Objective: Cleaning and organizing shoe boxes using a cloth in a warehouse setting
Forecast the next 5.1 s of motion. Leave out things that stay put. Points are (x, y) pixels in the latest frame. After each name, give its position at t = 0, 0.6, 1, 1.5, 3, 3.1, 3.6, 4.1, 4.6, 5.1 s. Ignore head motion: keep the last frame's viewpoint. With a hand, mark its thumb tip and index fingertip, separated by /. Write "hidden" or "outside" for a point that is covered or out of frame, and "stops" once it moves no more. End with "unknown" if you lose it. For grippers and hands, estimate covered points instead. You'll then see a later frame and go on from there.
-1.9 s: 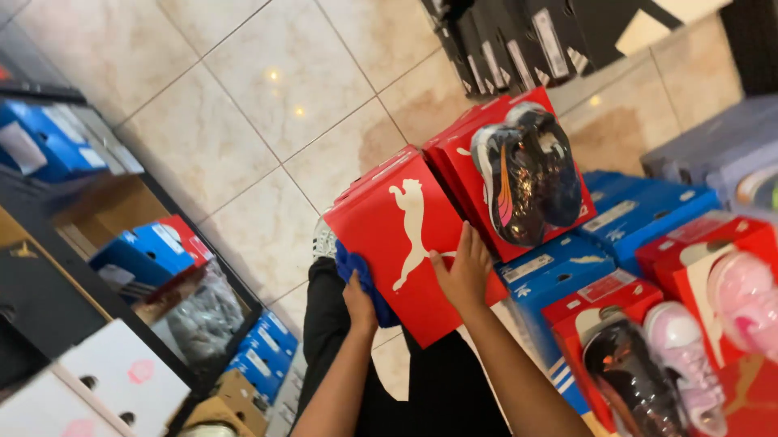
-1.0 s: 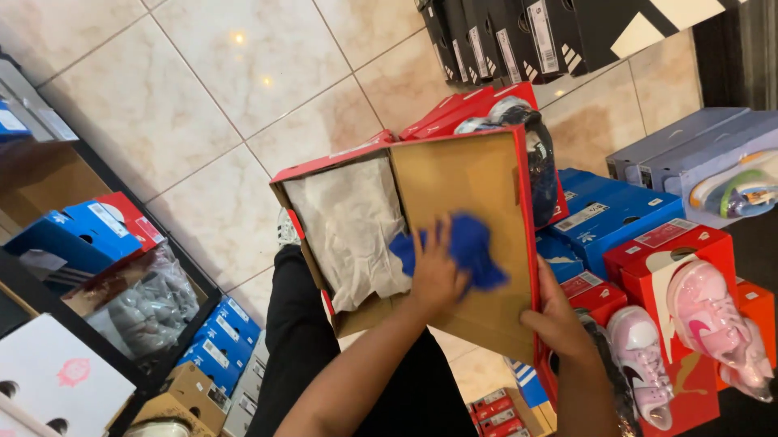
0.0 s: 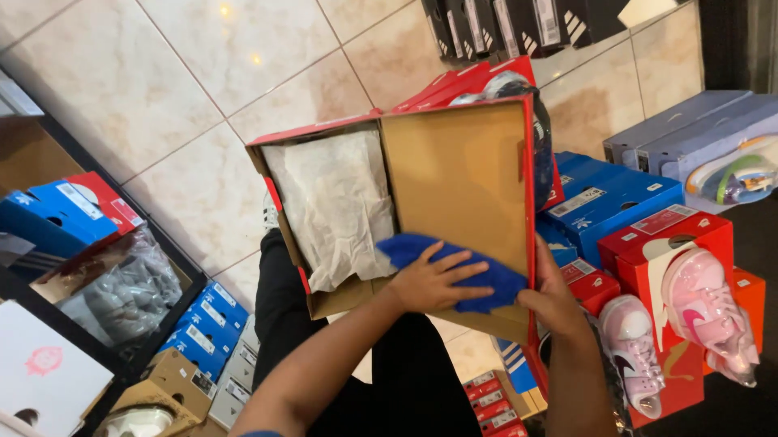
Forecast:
blue cleaning cloth: (456, 269) (469, 262) (455, 205) (434, 175) (231, 251) (269, 210) (303, 241) outside outside outside
red Puma shoe box: (389, 212) (386, 209) (388, 214) (392, 212) (433, 246) (452, 258) (425, 280) outside outside outside
left hand: (463, 294)/(490, 289) (490, 289)/(506, 277) (479, 247)/(495, 225) (473, 199)/(470, 164) (314, 224)/(302, 215) (379, 206)/(368, 169) (374, 261)/(360, 215) outside/(286, 408) outside outside
right hand: (522, 307)/(526, 228) (521, 305)/(529, 230) (527, 303)/(534, 226) (526, 305)/(539, 223) (378, 342)/(390, 293) (395, 346)/(430, 321) (487, 353)/(463, 323) outside outside outside

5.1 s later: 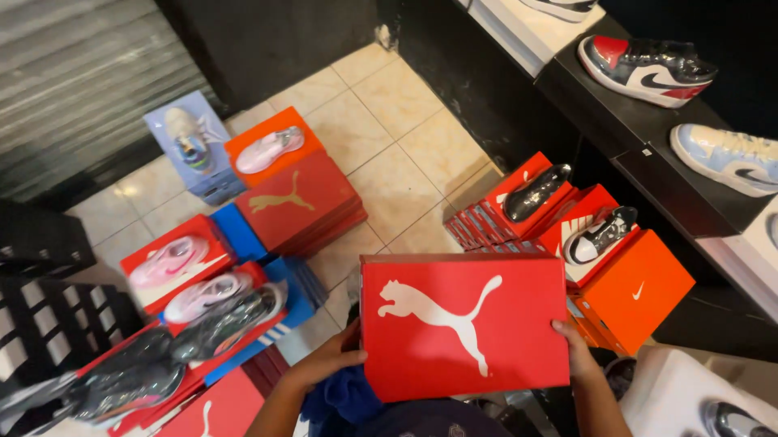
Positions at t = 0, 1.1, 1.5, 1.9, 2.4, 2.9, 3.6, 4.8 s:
blue cleaning cloth: (344, 395) (405, 170) (408, 182) (408, 181) (404, 197) (411, 199) (412, 193) (429, 170)
red Puma shoe box: (464, 325) (427, 159) (426, 168) (423, 167) (432, 175) (440, 167) (434, 168) (446, 187)
left hand: (366, 354)/(370, 316) (412, 157)/(397, 160) (410, 172)/(400, 171) (404, 172)/(401, 176) (400, 188)/(399, 192) (407, 189)/(406, 197) (410, 182)/(409, 191) (428, 176)/(417, 171)
right hand: (561, 324)/(545, 323) (452, 147)/(450, 142) (449, 155)/(444, 151) (445, 155)/(443, 147) (447, 164)/(454, 152) (419, 178)/(429, 165) (416, 179)/(425, 165) (442, 179)/(424, 173)

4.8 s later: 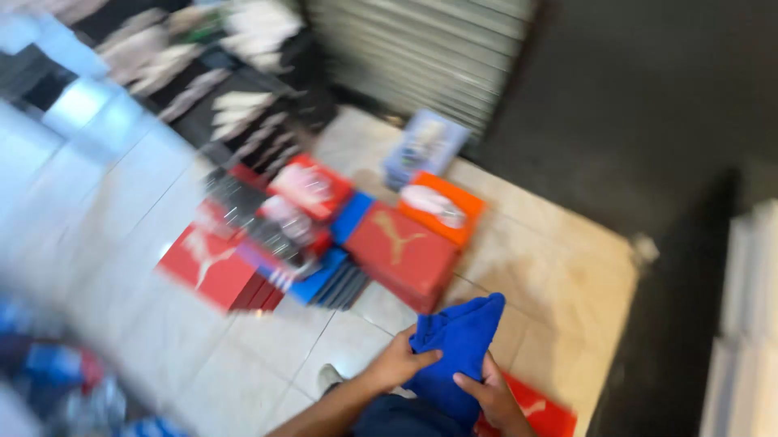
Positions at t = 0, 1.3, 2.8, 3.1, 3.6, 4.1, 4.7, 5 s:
blue cleaning cloth: (456, 352) (237, 272) (278, 308) (342, 398) (399, 347) (487, 256) (489, 241) (438, 198)
red Puma shoe box: (209, 261) (209, 261) (226, 282) (285, 326) (344, 298) (417, 242) (418, 233) (415, 229)
left hand: (436, 356)/(439, 337) (160, 279)/(160, 278) (121, 213)/(150, 203) (186, 247)/(215, 233) (285, 220)/(305, 214) (368, 178)/(375, 181) (368, 180)/(360, 183) (366, 177)/(359, 180)
right hand: (458, 377)/(460, 345) (240, 272)/(246, 267) (238, 317)/(265, 317) (305, 393)/(331, 390) (370, 342)/(382, 345) (467, 255)/(467, 260) (500, 244)/(494, 249) (428, 212)/(438, 211)

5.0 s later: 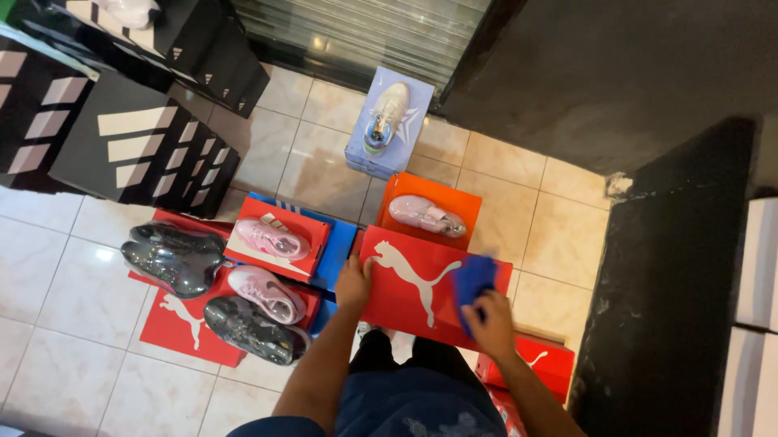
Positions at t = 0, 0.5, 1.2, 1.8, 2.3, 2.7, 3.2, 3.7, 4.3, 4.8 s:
blue cleaning cloth: (474, 285) (462, 269) (448, 240) (460, 247) (441, 247) (402, 258) (406, 252) (455, 261) (481, 269) (488, 331)
left hand: (370, 258)/(357, 254) (365, 256)/(359, 248) (366, 255)/(357, 256) (365, 254)/(357, 256) (363, 254)/(357, 255) (361, 254)/(358, 251) (355, 250)/(357, 242) (358, 253)/(358, 247) (365, 258)/(352, 249) (365, 254)/(353, 249)
right hand: (467, 308)/(477, 303) (434, 273)/(442, 250) (447, 242)/(451, 240) (456, 263)/(459, 245) (432, 260)/(435, 232) (378, 277)/(383, 250) (383, 266)/(391, 238) (430, 263)/(445, 241) (463, 270)/(496, 263) (497, 310)/(489, 311)

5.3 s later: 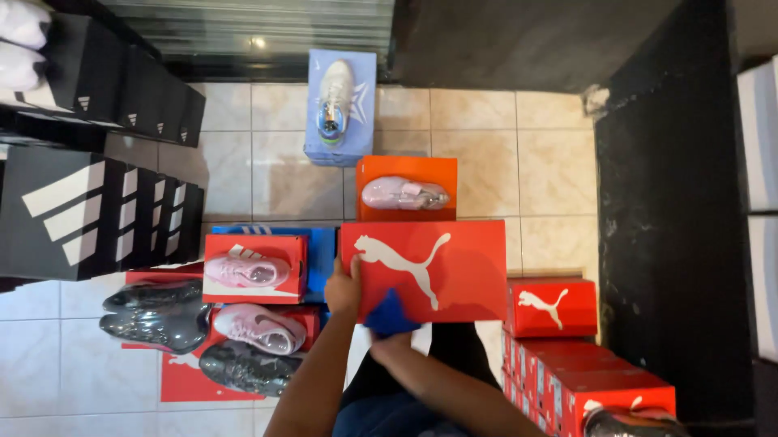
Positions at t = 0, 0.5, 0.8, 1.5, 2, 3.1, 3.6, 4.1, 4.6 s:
blue cleaning cloth: (390, 316) (475, 302) (398, 233) (458, 233) (343, 236) (354, 255) (358, 228) (331, 273) (295, 287)
red Puma shoe box: (423, 271) (420, 273) (422, 275) (424, 277) (428, 282) (418, 281) (416, 279) (401, 285) (410, 269)
left hand: (354, 259)/(340, 258) (354, 261)/(339, 255) (356, 261)/(342, 257) (356, 262)/(343, 259) (345, 266)/(326, 254) (344, 258)/(339, 266) (345, 231)/(332, 234) (318, 280)/(307, 285) (299, 298)/(270, 291)
right hand: (417, 299)/(405, 294) (478, 295)/(484, 290) (396, 225)/(405, 223) (430, 224)/(436, 220) (355, 250)/(344, 229) (432, 277)/(469, 236) (424, 276)/(462, 236) (460, 286)/(473, 267) (495, 213)/(495, 192)

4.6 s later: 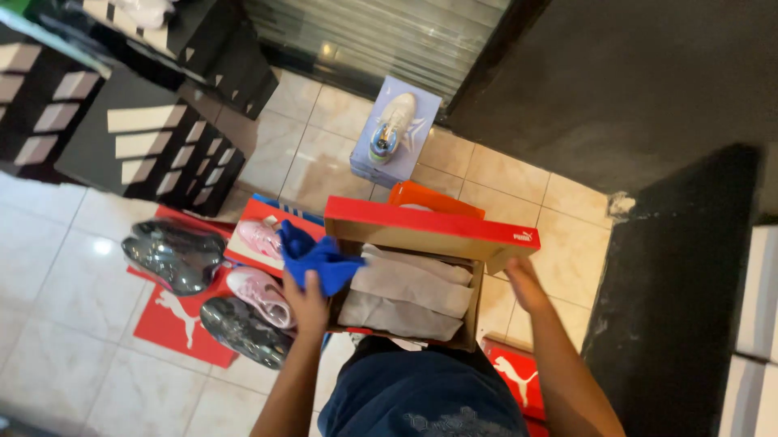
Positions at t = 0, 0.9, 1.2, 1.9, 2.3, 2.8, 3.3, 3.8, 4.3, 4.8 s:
blue cleaning cloth: (316, 259) (419, 187) (459, 209) (394, 212) (494, 216) (470, 195) (388, 261) (357, 300) (396, 330) (552, 403)
red Puma shoe box: (413, 285) (425, 261) (425, 262) (428, 260) (421, 261) (423, 259) (427, 274) (413, 306) (460, 318) (600, 401)
left hand: (316, 268)/(293, 255) (448, 200)/(432, 175) (474, 234)/(475, 205) (425, 231)/(410, 204) (503, 248)/(513, 212) (484, 219)/(481, 186) (378, 265)/(387, 243) (359, 275)/(337, 262) (411, 305)/(389, 303) (563, 384)/(538, 378)
right hand: (506, 260)/(512, 243) (494, 257)/(494, 237) (497, 262)/(498, 236) (500, 261)/(498, 238) (496, 263)/(494, 239) (501, 265)/(500, 240) (507, 281)/(505, 260) (474, 313)/(488, 311) (526, 330)/(535, 323) (654, 413)/(653, 414)

